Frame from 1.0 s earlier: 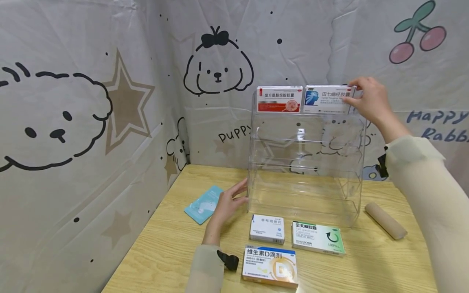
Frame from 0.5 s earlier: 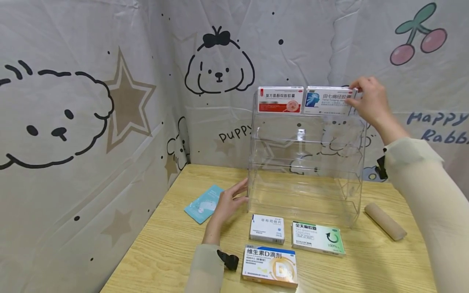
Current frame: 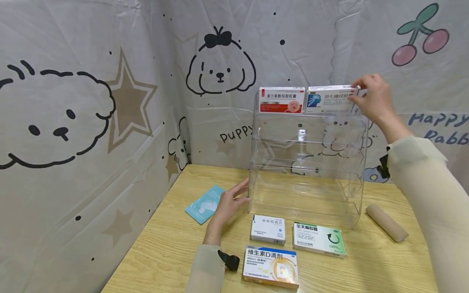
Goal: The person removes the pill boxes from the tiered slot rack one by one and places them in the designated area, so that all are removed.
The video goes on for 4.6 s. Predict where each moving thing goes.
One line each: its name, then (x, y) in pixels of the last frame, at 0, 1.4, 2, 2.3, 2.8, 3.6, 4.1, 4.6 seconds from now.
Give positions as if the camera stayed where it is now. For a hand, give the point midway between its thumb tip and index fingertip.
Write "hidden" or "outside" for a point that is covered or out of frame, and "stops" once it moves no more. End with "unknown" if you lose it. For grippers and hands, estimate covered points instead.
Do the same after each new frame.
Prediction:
white pill box with blue head graphic: (332, 98) (344, 89) (338, 110) (337, 126) (339, 155) (344, 204) (350, 233) (348, 255)
right hand: (349, 93) (364, 82) (360, 108) (358, 126) (360, 154) (366, 206) (372, 235) (369, 256)

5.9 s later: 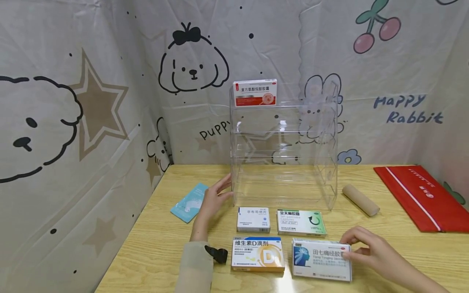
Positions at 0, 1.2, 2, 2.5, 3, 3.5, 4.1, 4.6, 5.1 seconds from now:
right hand: (338, 245) (329, 241) (331, 237) (322, 206) (308, 162) (296, 123) (281, 95) (273, 88) (268, 89)

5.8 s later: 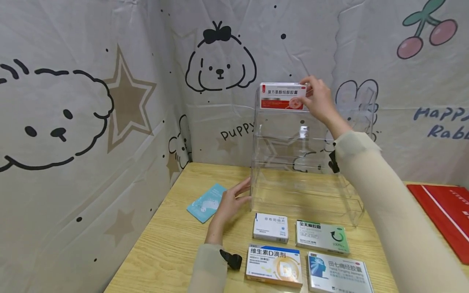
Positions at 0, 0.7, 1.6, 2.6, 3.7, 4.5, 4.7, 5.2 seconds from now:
red and white pill box: (283, 96) (292, 85) (307, 92) (342, 149) (383, 224) (405, 255) stops
right hand: (298, 93) (305, 85) (326, 93) (363, 148) (403, 218) (425, 246) (424, 248) (416, 246)

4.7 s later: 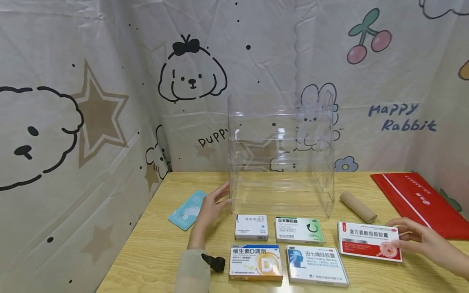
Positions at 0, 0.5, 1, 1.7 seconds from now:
right hand: (384, 230) (377, 229) (373, 228) (374, 230)

